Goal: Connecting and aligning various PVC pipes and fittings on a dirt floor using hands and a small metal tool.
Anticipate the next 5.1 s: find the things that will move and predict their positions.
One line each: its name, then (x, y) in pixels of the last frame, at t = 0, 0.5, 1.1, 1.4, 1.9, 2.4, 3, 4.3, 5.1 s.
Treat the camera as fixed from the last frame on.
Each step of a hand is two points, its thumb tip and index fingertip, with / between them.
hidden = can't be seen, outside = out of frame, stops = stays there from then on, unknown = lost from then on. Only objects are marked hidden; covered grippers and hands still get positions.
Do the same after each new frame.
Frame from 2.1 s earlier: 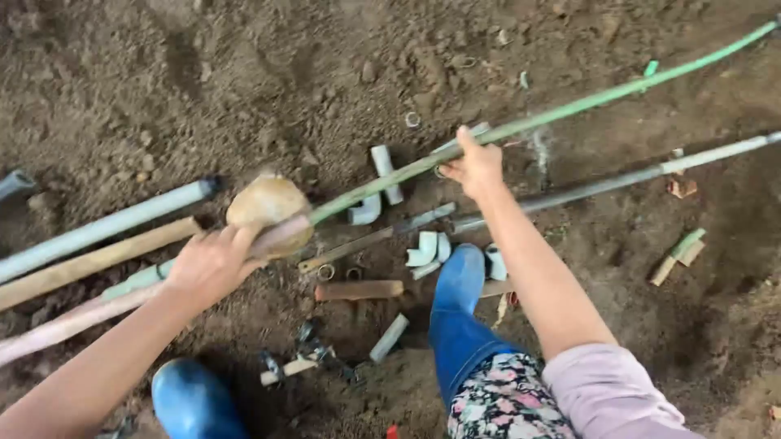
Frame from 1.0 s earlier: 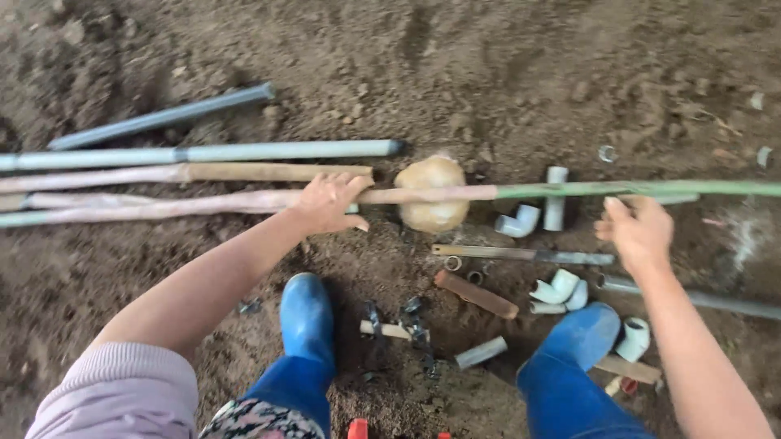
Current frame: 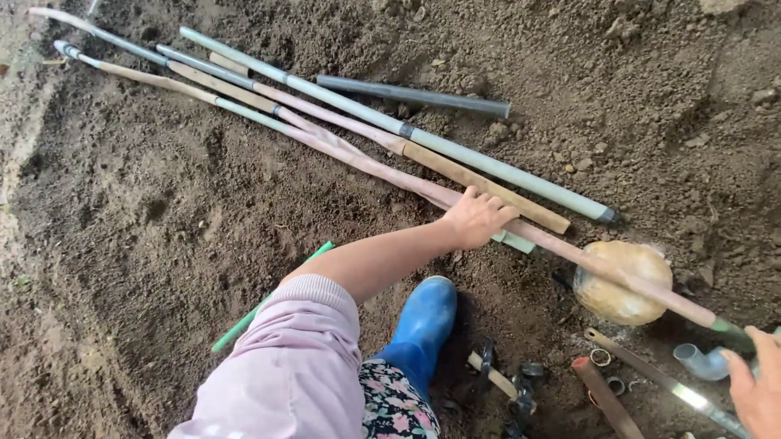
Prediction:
long pink and green hose: (714, 322) (706, 320) (709, 328) (707, 325) (687, 321) (685, 316) (684, 311) (704, 313) (704, 313)
gray PVC elbow fitting: (703, 362) (703, 362) (703, 362) (703, 362) (703, 362) (703, 362) (697, 374) (614, 330) (605, 331)
left hand: (490, 225)/(516, 215) (529, 249)/(550, 223) (512, 239)/(528, 214) (492, 230)/(502, 212) (511, 241)/(530, 213) (523, 246)/(545, 218) (544, 251)/(565, 235) (593, 339)/(614, 322) (589, 339)/(608, 317)
right hand: (725, 355)/(750, 329) (719, 365)/(746, 331) (725, 374)/(751, 340) unknown

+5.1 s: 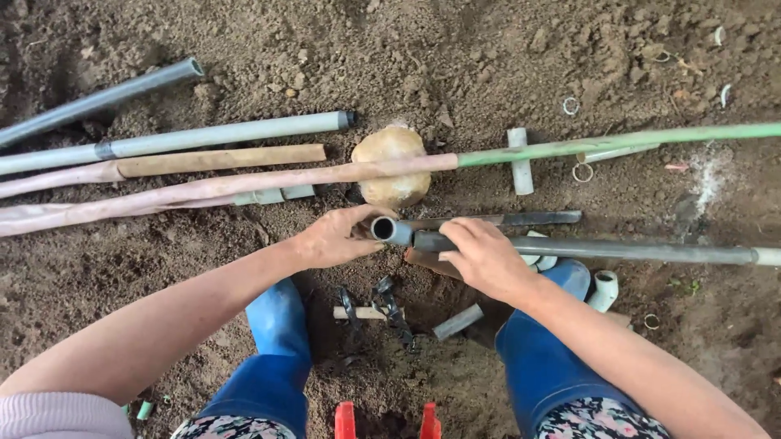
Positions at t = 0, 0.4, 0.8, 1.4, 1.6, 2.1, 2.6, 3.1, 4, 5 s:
gray PVC elbow fitting: (392, 230) (391, 232) (390, 233) (391, 232) (391, 231) (396, 231) (356, 237) (362, 235) (385, 271) (385, 271)
long dark gray pipe with pale section: (598, 249) (596, 246) (594, 248) (591, 247) (590, 246) (595, 244) (607, 236) (633, 243) (574, 233) (574, 233)
light blue-gray pipe with black bands: (104, 150) (104, 150) (104, 150) (104, 150) (104, 150) (104, 150) (104, 150) (104, 150) (104, 150) (75, 155)
left hand: (381, 248)/(392, 215) (385, 251)/(389, 217) (385, 255)/(391, 222) (385, 252)/(387, 221) (389, 254)/(390, 223) (392, 255)/(396, 216) (359, 265)/(350, 233) (358, 256)/(356, 226) (351, 206)/(352, 194) (233, 145)/(259, 130)
right hand: (444, 254)/(439, 228) (443, 253)/(438, 226) (441, 257)/(439, 228) (440, 255)/(437, 227) (439, 255)/(436, 227) (442, 251)/(439, 226) (463, 240)/(460, 214) (460, 241)/(460, 214) (477, 251)/(478, 234) (476, 255)/(481, 244)

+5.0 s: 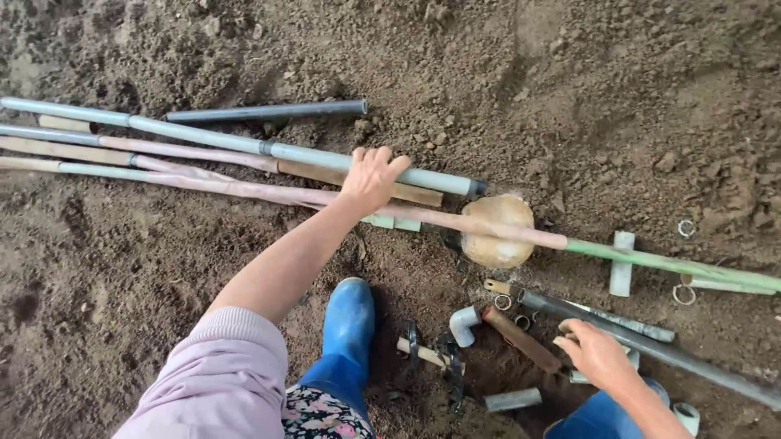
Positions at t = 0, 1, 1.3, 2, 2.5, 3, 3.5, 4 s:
light blue-gray pipe with black bands: (265, 148) (280, 148) (279, 148) (280, 163) (351, 178) (360, 189) (358, 182) (362, 198)
black rubber strip: (477, 188) (484, 192) (484, 190) (500, 217) (549, 263) (548, 285) (550, 278) (539, 292)
left hand: (378, 174)/(401, 169) (387, 180)/(408, 169) (392, 179)/(408, 169) (428, 213)/(422, 187) (467, 248)/(475, 218) (472, 266)/(487, 241) (472, 255)/(480, 229) (470, 268)/(478, 249)
right hand: (555, 340)/(560, 331) (558, 344)/(560, 337) (562, 344)/(563, 336) (551, 327)/(552, 317) (595, 267)/(555, 266) (569, 282)/(563, 275) (559, 305)/(552, 298) (563, 297)/(558, 294)

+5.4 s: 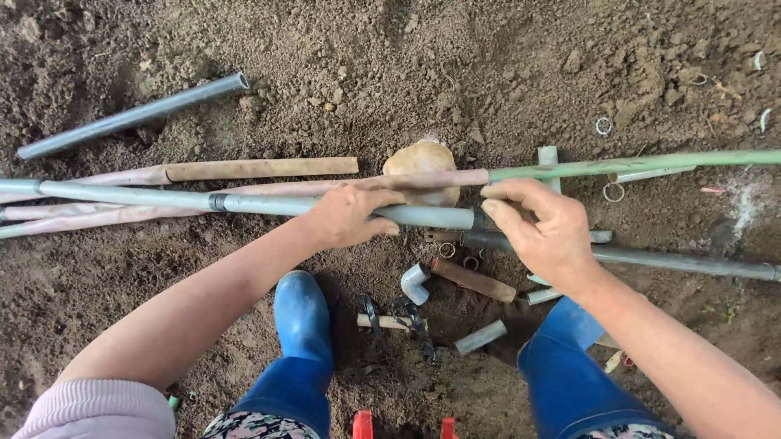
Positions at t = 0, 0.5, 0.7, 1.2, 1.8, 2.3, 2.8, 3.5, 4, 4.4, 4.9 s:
long pink and green hose: (488, 176) (488, 176) (488, 176) (488, 176) (488, 176) (488, 176) (488, 176) (488, 176) (493, 179) (528, 22) (488, 37)
light blue-gray pipe with black bands: (217, 202) (205, 186) (192, 178) (179, 180) (170, 168) (161, 182) (156, 181) (137, 179) (160, 162) (160, 162) (172, 156)
black rubber strip: (481, 218) (468, 223) (456, 233) (460, 224) hidden hidden hidden (562, 294) stops
left hand: (396, 233)/(404, 203) (392, 215)/(398, 184) (379, 202)/(384, 172) (372, 192)/(375, 170) (353, 181)/(363, 159) (349, 180)/(363, 157) (351, 181)/(353, 156) (317, 172)/(310, 151) (243, 190)/(246, 179) (180, 49)/outside (300, 155)/(293, 128)
right hand: (492, 199)/(484, 188) (480, 265)/(466, 268) (471, 279)/(454, 283) (474, 261)/(467, 260) (549, 260)/(553, 248) (535, 395)/(569, 351) unknown

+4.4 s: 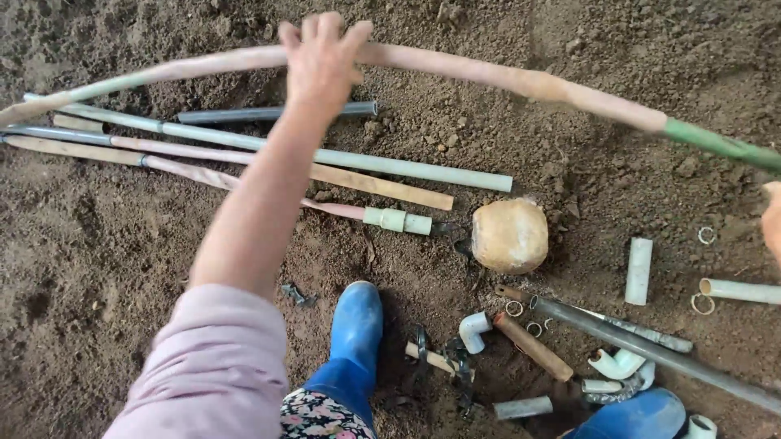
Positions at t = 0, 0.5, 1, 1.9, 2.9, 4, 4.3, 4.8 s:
long pink and green hose: (665, 124) (610, 124) stops
light blue-gray pipe with black bands: (311, 155) (311, 154) (310, 164) (344, 211) (330, 206) (321, 231) (343, 234) (337, 226)
left hand: (355, 74)/(372, 27) (408, 181)/(407, 156) (395, 198)/(399, 179) (447, 261)/(459, 241) (388, 233)/(382, 206) (354, 228)/(360, 216) (343, 248)/(348, 218) (325, 235)/(336, 217)

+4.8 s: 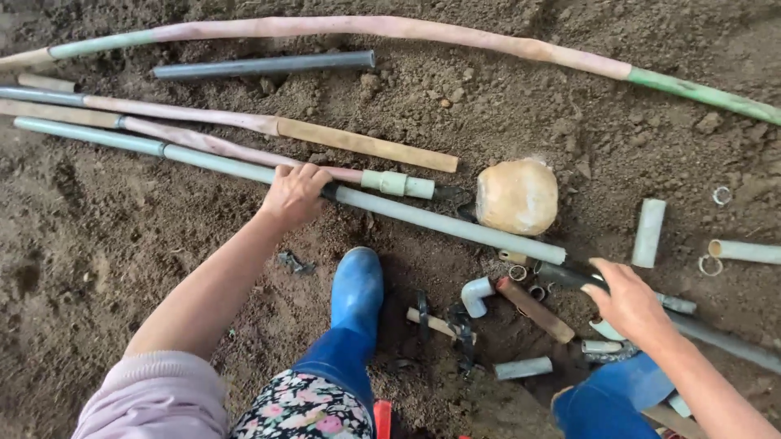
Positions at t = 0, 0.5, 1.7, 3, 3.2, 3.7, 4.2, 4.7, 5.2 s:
light blue-gray pipe with black bands: (330, 190) (309, 161) (316, 161) (305, 166) stops
metal saw blade with black wrapped handle: (586, 271) (586, 271) (630, 281) outside (738, 383) (593, 324) (569, 308) (564, 299) (563, 296)
left hand: (317, 200)/(328, 180) (304, 171)/(310, 150) (356, 177)/(354, 135) (539, 194)/(531, 178) (544, 192)/(529, 193) (536, 199)/(530, 182) stops
right hand: (585, 286)/(591, 260) (638, 287)/(643, 272) (667, 303)/(663, 298) (750, 356)/(737, 306) (659, 349)/(626, 356) (561, 331)/(562, 307) (535, 321)/(538, 298) (542, 311)/(539, 290) (540, 308)/(538, 289)

